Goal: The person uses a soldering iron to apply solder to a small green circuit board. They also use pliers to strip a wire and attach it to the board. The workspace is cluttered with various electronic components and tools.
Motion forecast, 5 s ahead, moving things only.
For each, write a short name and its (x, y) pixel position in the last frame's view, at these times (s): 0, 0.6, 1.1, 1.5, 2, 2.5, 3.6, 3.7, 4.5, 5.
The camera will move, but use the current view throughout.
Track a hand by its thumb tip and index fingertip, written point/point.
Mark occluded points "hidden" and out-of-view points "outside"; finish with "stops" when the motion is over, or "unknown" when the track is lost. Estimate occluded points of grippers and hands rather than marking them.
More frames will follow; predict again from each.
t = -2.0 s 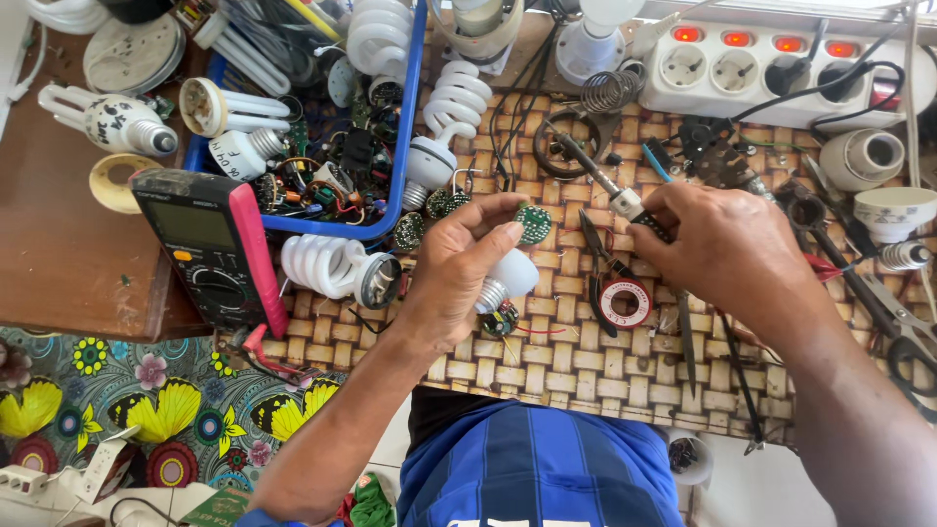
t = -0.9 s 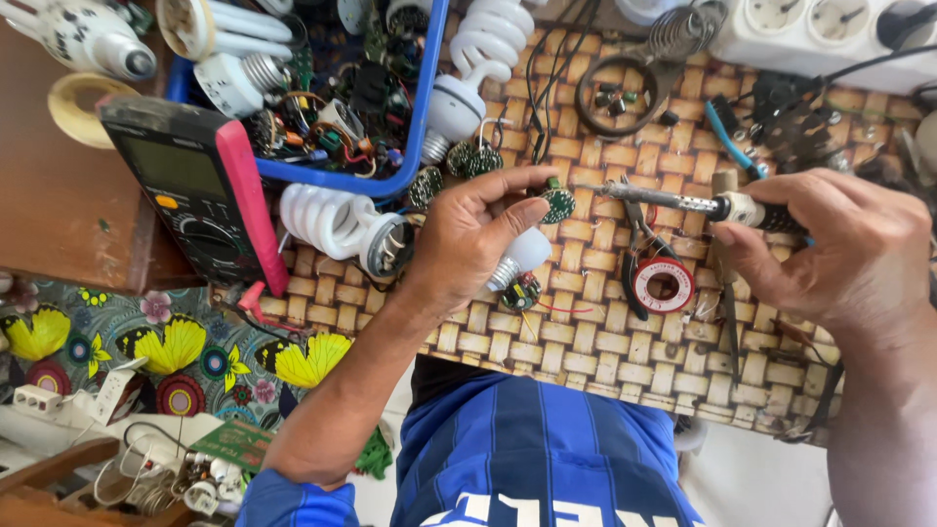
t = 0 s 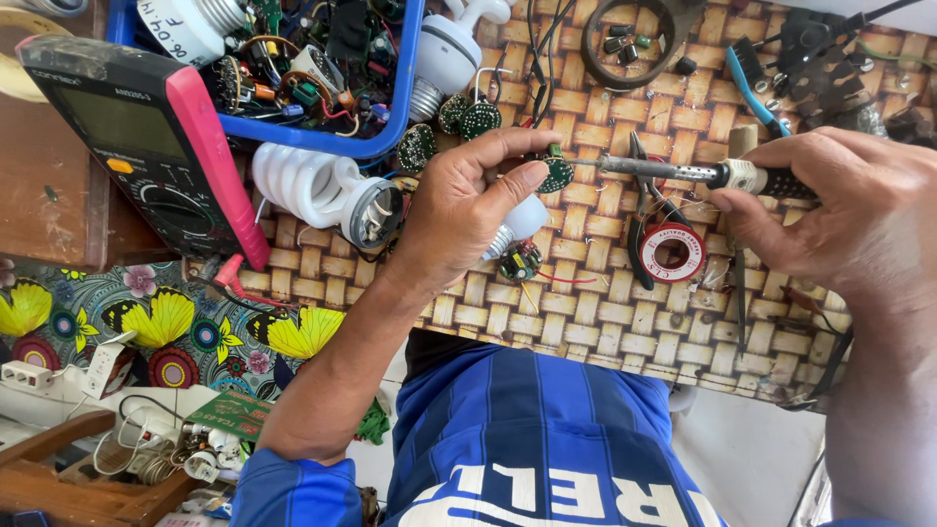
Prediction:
right hand: (713, 185)/(760, 160) (710, 187)/(756, 158) (711, 186)/(751, 158) (705, 197)/(754, 157) (710, 213)/(762, 167) (714, 215)/(760, 162) (717, 216)/(763, 166) (712, 215)/(762, 164) (718, 216)/(762, 167) (724, 222)/(763, 165)

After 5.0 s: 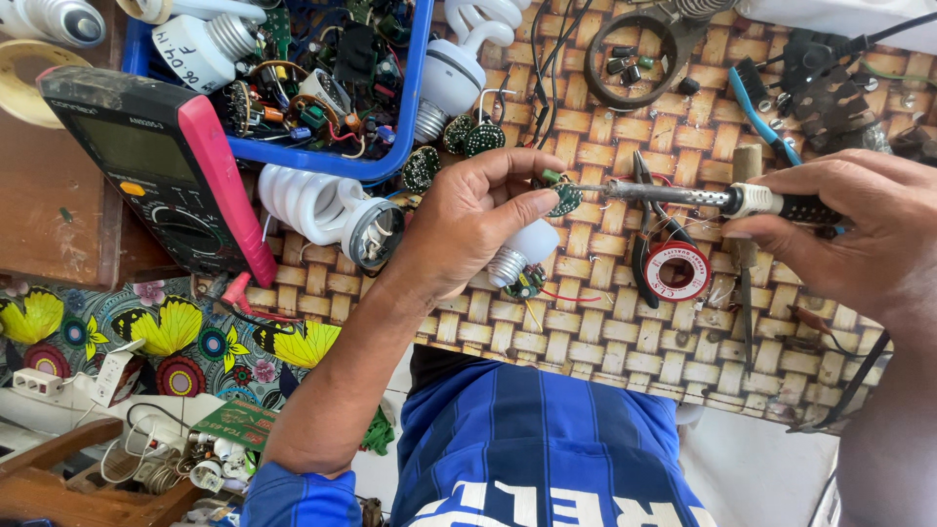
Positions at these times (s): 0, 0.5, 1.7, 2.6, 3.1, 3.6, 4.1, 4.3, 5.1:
soldering iron: (753, 201) (751, 199) (742, 205) (737, 207) (744, 203) (685, 202) (713, 195) (721, 195) (743, 183)
small round green circuit board: (562, 199) (560, 204) (555, 206) (553, 207) (551, 205) (614, 232) (661, 228) (667, 228) (689, 214)
white bulb base with screw cap: (523, 249) (520, 248) (517, 248) (514, 249) (511, 246) (566, 271) (605, 253) (610, 254) (644, 248)
left hand: (557, 200)/(564, 168) (548, 182)/(563, 175) (548, 183)/(561, 178) (545, 185)/(549, 174) (540, 171)/(542, 169) (605, 196)/(608, 187) (586, 183)/(592, 174) (583, 198)/(592, 176) (718, 265)/(697, 196)
right hand: (729, 242)/(767, 185) (721, 237)/(771, 185) (714, 233)/(762, 190) (711, 236)/(758, 195) (714, 237)/(761, 191) (643, 238)/(655, 210) (688, 226)/(687, 207) (693, 225)/(686, 199) (705, 209)/(701, 192)

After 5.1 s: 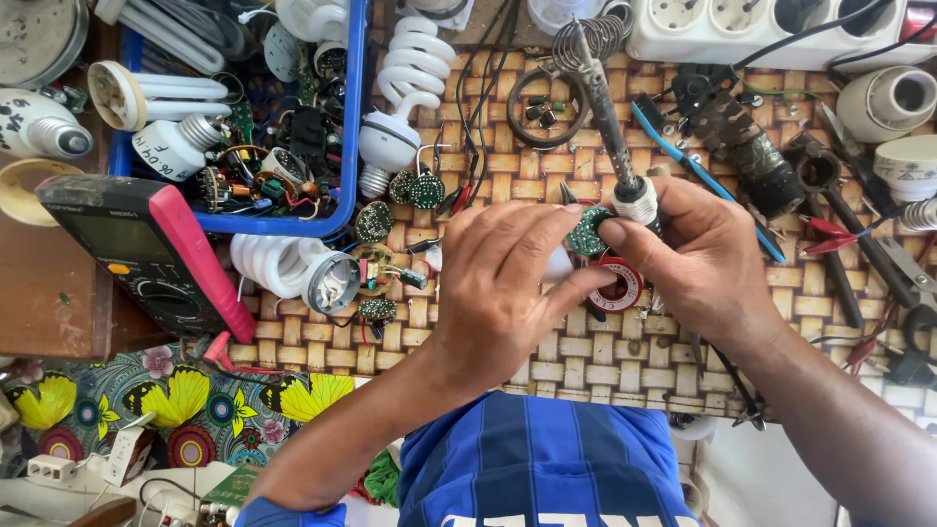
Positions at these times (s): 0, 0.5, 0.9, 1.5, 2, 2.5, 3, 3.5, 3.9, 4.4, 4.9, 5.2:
soldering iron: (634, 199) (673, 177) (699, 178) (694, 197) (687, 195) (681, 193) (674, 193) (680, 184) (682, 195) (675, 193) (670, 191) (668, 190)
small round green circuit board: (589, 231) (532, 212) (483, 196) (475, 184) (478, 186) stops
white bulb base with screw cap: (556, 265) (495, 231) (453, 214) hidden hidden hidden hidden (459, 225) stops
left hand: (615, 272)/(576, 216) (545, 229)/(520, 189) (495, 218)/(471, 169) (477, 193)/(469, 164) (480, 194)/(475, 167) (488, 191)/(478, 168) (488, 192)/(477, 171) (496, 197)/(479, 172) (485, 192)/(472, 170) (487, 191)/(475, 168) stops
right hand: (606, 225)/(604, 210) (663, 201)/(670, 169) (674, 205)/(699, 153) (668, 224)/(695, 173) (661, 221)/(690, 171) (653, 220)/(684, 173) (647, 214)/(681, 172) (650, 209)/(686, 168) (658, 217)/(688, 170) (647, 210)/(681, 172) (642, 211)/(679, 170) (637, 204)/(676, 171)

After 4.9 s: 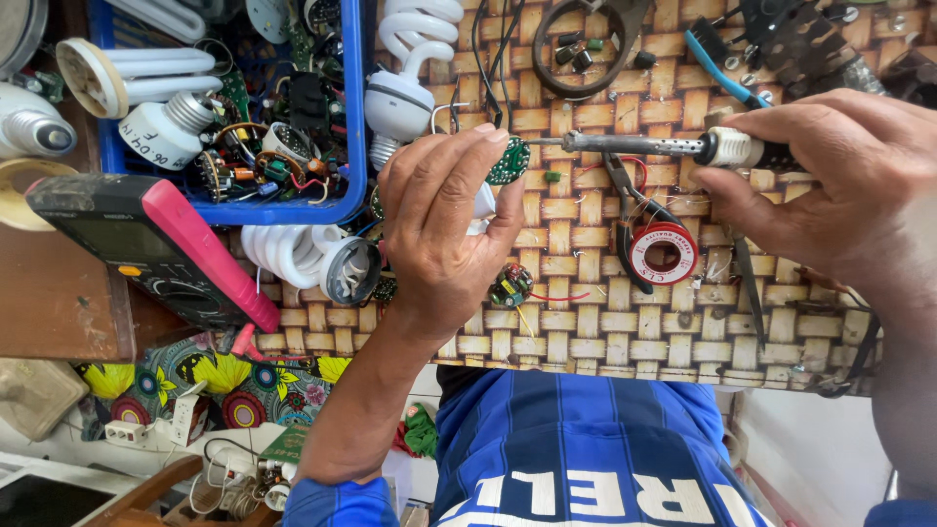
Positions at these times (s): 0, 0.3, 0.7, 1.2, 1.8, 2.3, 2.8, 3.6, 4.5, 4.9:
soldering iron: (729, 148) (728, 147) (722, 145) (727, 146) (747, 139) (751, 112) (751, 116) (734, 101) (667, 129) (666, 113)
small round green circuit board: (507, 161) (510, 160) (507, 158) (511, 154) (500, 157) (506, 161) (495, 150) (511, 142) (517, 133) (520, 138)
white bulb base with screw cap: (482, 206) (485, 206) (485, 202) (484, 198) (484, 193) (481, 196) (475, 188) hidden hidden hidden
left hand: (515, 165)/(500, 142) (517, 166)/(502, 142) (510, 163)/(505, 137) (507, 158)/(504, 139) (513, 162)/(492, 144) (535, 170)/(490, 158) (518, 154)/(484, 134) (519, 150)/(509, 122) (519, 149)/(517, 138) (530, 156)/(521, 144)
right hand: (694, 173)/(741, 121) (689, 166)/(738, 123) (689, 159)/(736, 126) (688, 165)/(746, 132) (703, 155)/(763, 121) (705, 140)/(769, 86) (716, 146)/(765, 95) (707, 121)/(758, 83) (655, 143)/(694, 132) (649, 120)/(689, 82)

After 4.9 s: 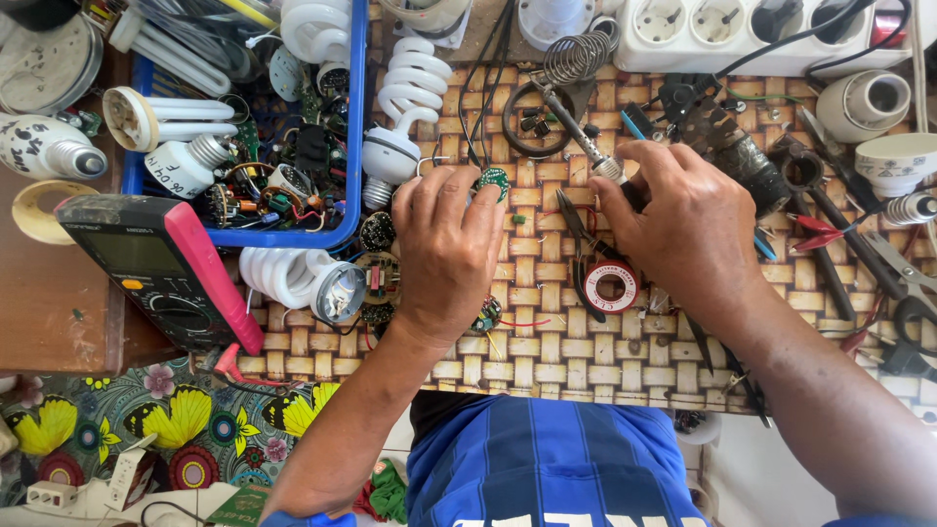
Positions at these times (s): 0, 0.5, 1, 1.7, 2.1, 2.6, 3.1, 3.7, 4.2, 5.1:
small round green circuit board: (492, 184) (514, 194) (527, 194) (509, 205) (508, 211) (512, 200) (512, 200) (512, 200) hidden hidden
black-handled needle-nose pliers: (583, 244) (583, 244) (583, 244) (583, 244) (583, 244) (578, 247) (578, 249) (638, 231) (699, 168) (641, 212)
white bulb base with screw cap: hidden (474, 194) (481, 198) hidden hidden hidden hidden hidden (433, 233) hidden
tiny green capacitor: (518, 220) hidden hidden hidden hidden hidden hidden hidden hidden (534, 192)
left hand: (500, 201)/(493, 190) (523, 218)/(525, 214) (521, 221)/(518, 228) (502, 231)/(499, 232) (496, 237)/(493, 238) (504, 221)/(509, 222) (511, 212)/(522, 199) (540, 227)/(538, 211) (561, 217)/(565, 203) (526, 201)/(533, 180)
right hand: (596, 178)/(625, 150) (590, 218)/(607, 221) (589, 241)/(613, 252) (615, 213)/(636, 190) (598, 217)/(625, 236) (622, 249)/(616, 258) (592, 244)/(607, 251) (647, 237)/(658, 226) (715, 176)/(694, 191) (610, 211)/(649, 216)

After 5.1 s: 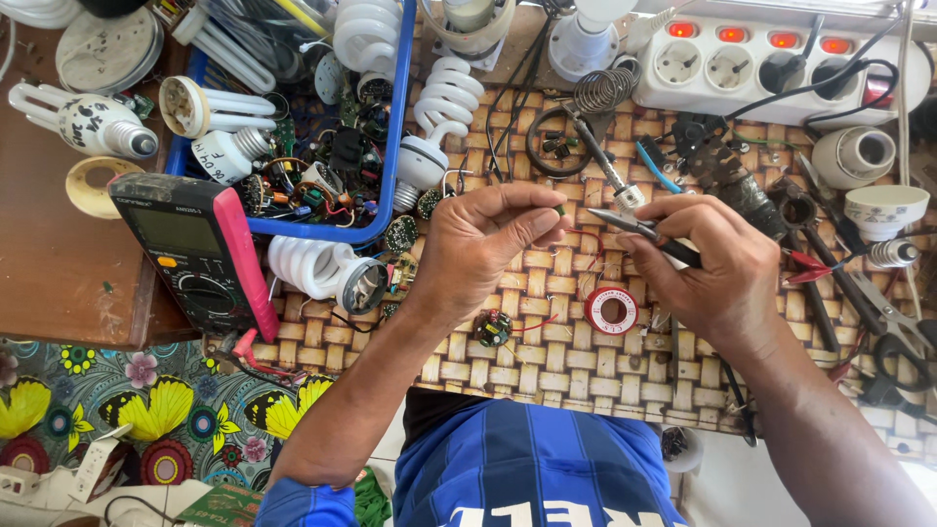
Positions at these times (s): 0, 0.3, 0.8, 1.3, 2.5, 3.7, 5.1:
black-handled needle-nose pliers: (654, 237) (646, 237) (640, 243) (632, 244) (646, 228) (630, 234) (629, 240)
tiny green capacitor: (559, 211) (566, 218) (570, 226) (577, 227) (574, 207) (573, 209) hidden
left hand: (552, 219)/(559, 201) (557, 225)/(568, 205) (563, 230)/(574, 214) (565, 235)/(574, 218) (565, 216)/(565, 204) (576, 227)/(561, 215) (574, 223)/(566, 204)
right hand: (626, 235)/(662, 242) (620, 237)/(645, 244) (614, 242)/(627, 240) (626, 249)/(653, 263) (626, 228)/(641, 242) (616, 234)/(630, 243) (617, 238)/(633, 251)

